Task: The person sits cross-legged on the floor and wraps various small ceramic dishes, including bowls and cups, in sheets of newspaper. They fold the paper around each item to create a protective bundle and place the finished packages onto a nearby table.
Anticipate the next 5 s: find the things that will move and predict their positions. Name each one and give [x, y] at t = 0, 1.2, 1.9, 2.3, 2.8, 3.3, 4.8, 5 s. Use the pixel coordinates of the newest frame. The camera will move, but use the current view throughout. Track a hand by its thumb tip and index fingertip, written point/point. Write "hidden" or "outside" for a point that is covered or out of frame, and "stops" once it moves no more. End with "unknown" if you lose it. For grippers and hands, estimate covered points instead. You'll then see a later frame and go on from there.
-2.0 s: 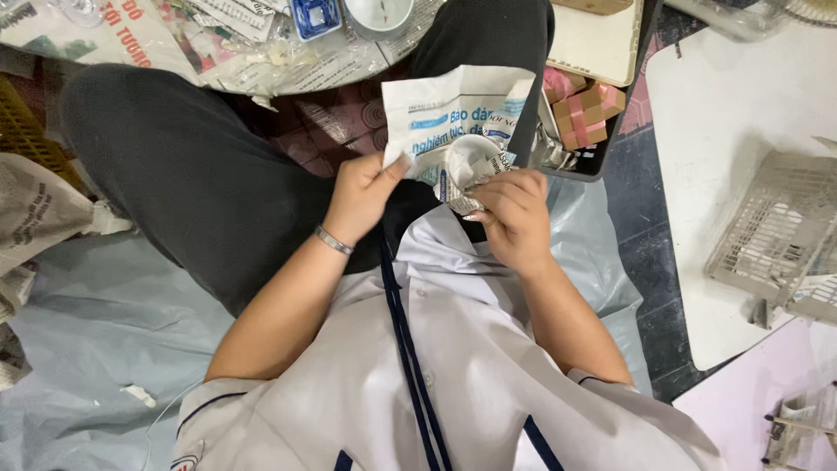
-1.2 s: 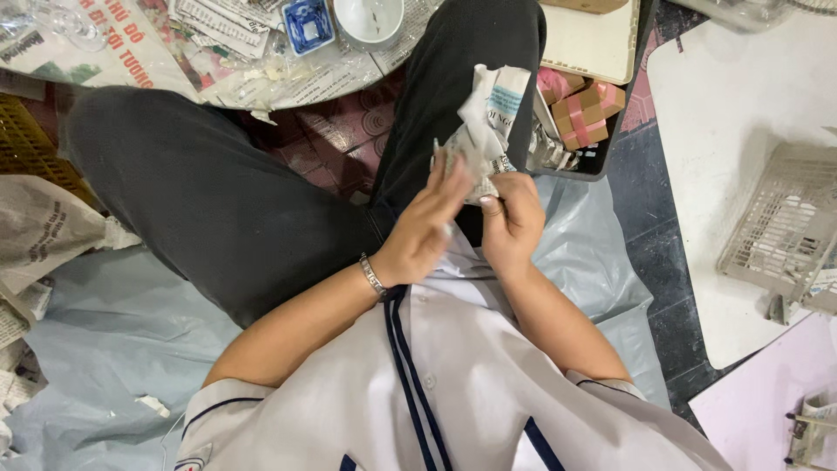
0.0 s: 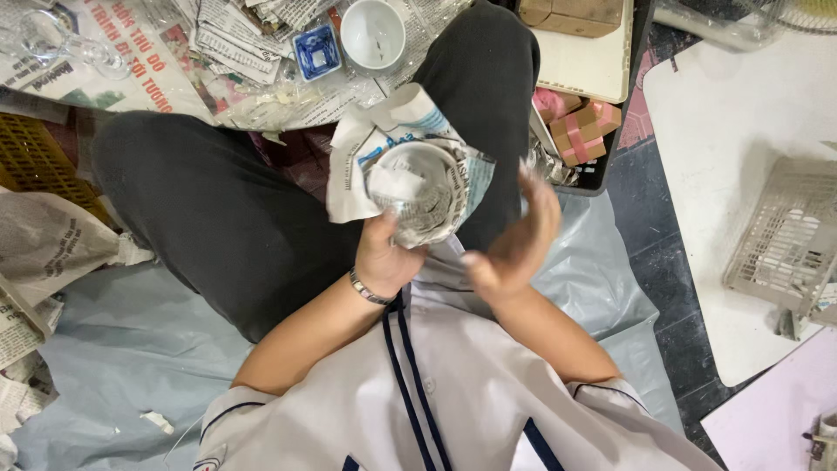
newspaper sheet with blue headline and blue panel: [405, 164] [438, 296] [435, 282] [437, 292] [442, 307] [419, 299] [349, 160] [334, 106]
left hand: [390, 211]/[414, 171] [437, 350]/[457, 284] [424, 257]/[425, 252] [435, 265]/[422, 277] [441, 291]/[465, 263] [387, 270]/[429, 208] [408, 209]/[366, 124] [399, 165]/[373, 92]
right hand: [464, 256]/[540, 184] [470, 279]/[472, 292] [447, 285]/[457, 262] [450, 265]/[462, 283] [435, 325]/[423, 313] [442, 311]/[424, 300] [423, 120]/[388, 103] [404, 93]/[373, 76]

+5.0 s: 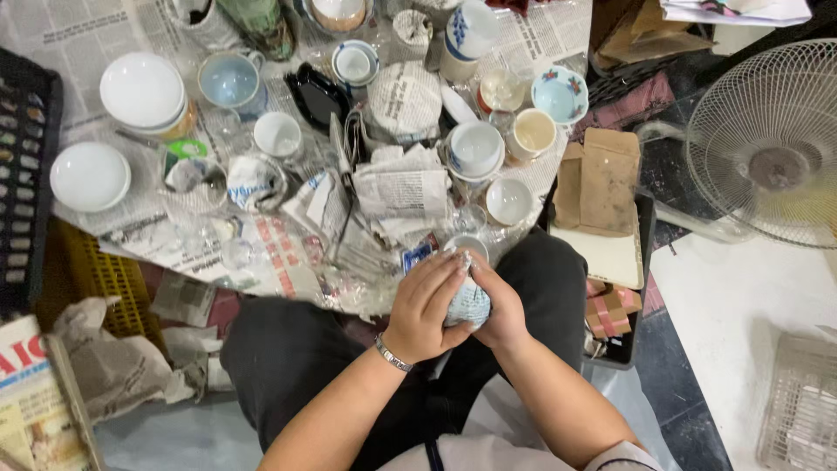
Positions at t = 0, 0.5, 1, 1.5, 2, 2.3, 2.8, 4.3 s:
newspaper sheet with blue headline and blue panel: [467, 297] [575, 81] outside outside [512, 8] [512, 8] hidden hidden
large newspaper sheet with photo: [402, 187] [402, 187] [402, 187] [402, 187] [410, 198] [414, 224] [434, 276] [502, 375]
left hand: [478, 322]/[462, 270] [445, 299]/[436, 256] [428, 298]/[424, 283] [436, 293]/[434, 266] [383, 238]/[389, 222] [439, 279]/[370, 225] [380, 297]/[381, 268] [372, 419]/[386, 399]
right hand: [476, 265]/[452, 252] [621, 91]/[604, 67] [515, 8]/outside [540, 3]/outside [432, 213]/[445, 186] [453, 224]/[457, 227] [482, 316]/[479, 311] [645, 335]/[611, 318]

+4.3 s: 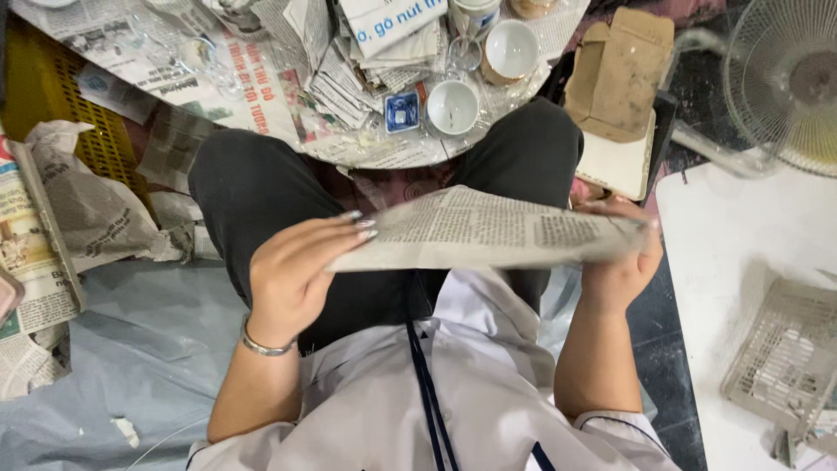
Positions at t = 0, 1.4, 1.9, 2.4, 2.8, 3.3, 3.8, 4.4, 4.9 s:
large newspaper sheet with photo: [484, 233] [515, 209] [503, 235] [507, 252] [500, 268] [518, 269] [510, 244] [511, 257] [502, 254]
left hand: [340, 253]/[357, 234] [458, 289]/[478, 259] [533, 313]/[564, 295] [507, 301]/[534, 261] [503, 308]/[520, 244] [508, 279]/[523, 263] [531, 285]/[549, 248] [404, 283]/[410, 257] outside
right hand: [644, 222]/[611, 206] [651, 216]/[625, 206] [641, 218]/[617, 207] [636, 211]/[623, 199] [694, 256]/[736, 229] [465, 313]/[456, 291] [468, 314]/[465, 291] [522, 266]/[546, 227] [485, 273]/[534, 218]

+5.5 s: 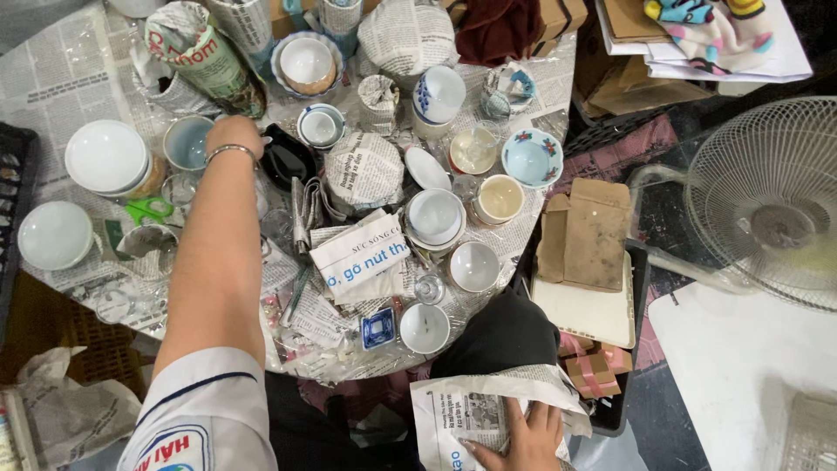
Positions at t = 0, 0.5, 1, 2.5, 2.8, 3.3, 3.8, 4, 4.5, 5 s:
large newspaper sheet with photo: [490, 419] [493, 433] [487, 407] [515, 437] [507, 412] [520, 431] [495, 414] [494, 403] [485, 383] [501, 379]
glossy black ceramic dish: [286, 157] [257, 111] hidden [506, 425] [510, 430] [503, 428] [514, 411] [519, 404] hidden hidden
left hand: [264, 141]/[246, 131] [205, 87]/[206, 82] unknown
right hand: [472, 446]/[509, 387] [472, 447]/[509, 385] [470, 406]/[502, 343] [586, 411]/[593, 380] [590, 445]/[588, 437] [569, 465]/[563, 448] [529, 450]/[513, 404] [507, 455]/[513, 400] [527, 467]/[529, 415] [519, 417]/[528, 388]

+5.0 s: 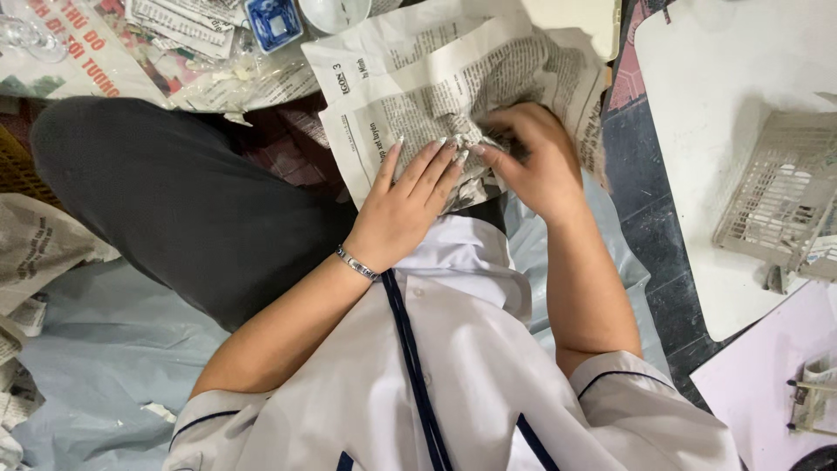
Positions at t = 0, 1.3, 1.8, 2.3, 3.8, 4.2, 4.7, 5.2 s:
large newspaper sheet with photo: [458, 111] [444, 125] [424, 133] [423, 116] [466, 119] [460, 134] [447, 167] [432, 174]
left hand: [445, 204]/[455, 158] [462, 194]/[474, 152] [440, 189]/[435, 115] [421, 193]/[388, 148] [431, 175]/[443, 142] [427, 180]/[437, 165] [433, 192]/[443, 169] [402, 193]/[410, 170]
right hand: [479, 153]/[490, 118] [477, 197]/[472, 159] [454, 220]/[444, 177] [439, 192]/[436, 169] [449, 204]/[465, 198] [498, 178]/[558, 87] [469, 179]/[448, 162] [461, 216]/[429, 197]

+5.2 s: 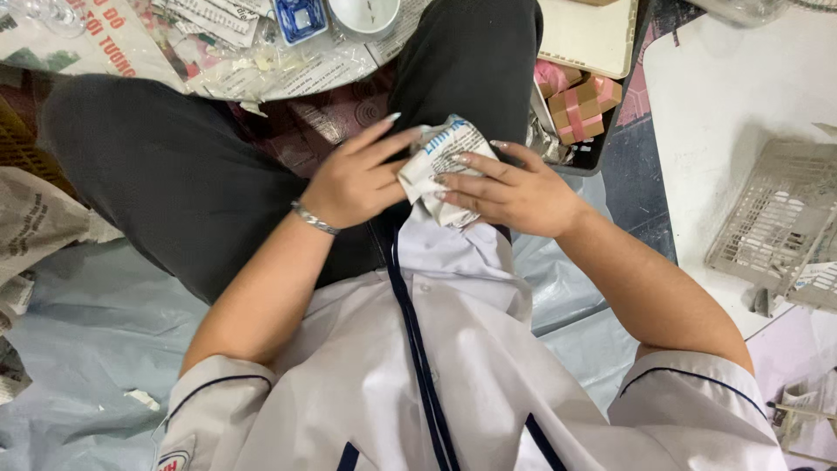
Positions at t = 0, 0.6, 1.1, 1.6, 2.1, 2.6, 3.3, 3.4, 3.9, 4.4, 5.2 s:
large newspaper sheet with photo: [447, 167] [440, 162] [457, 125] [451, 112] [411, 114] [318, 83] outside outside outside outside outside
left hand: [416, 185]/[426, 162] [454, 173]/[443, 122] [431, 117]/[437, 80] [424, 101]/[424, 116] [373, 112]/[377, 127] [283, 86]/[301, 77] outside outside outside outside outside
right hand: [472, 212]/[442, 191] [450, 190]/[452, 163] [490, 94]/[482, 132] [501, 73]/[478, 92] [440, 112]/[438, 89] [358, 40]/[345, 58] outside outside outside outside outside

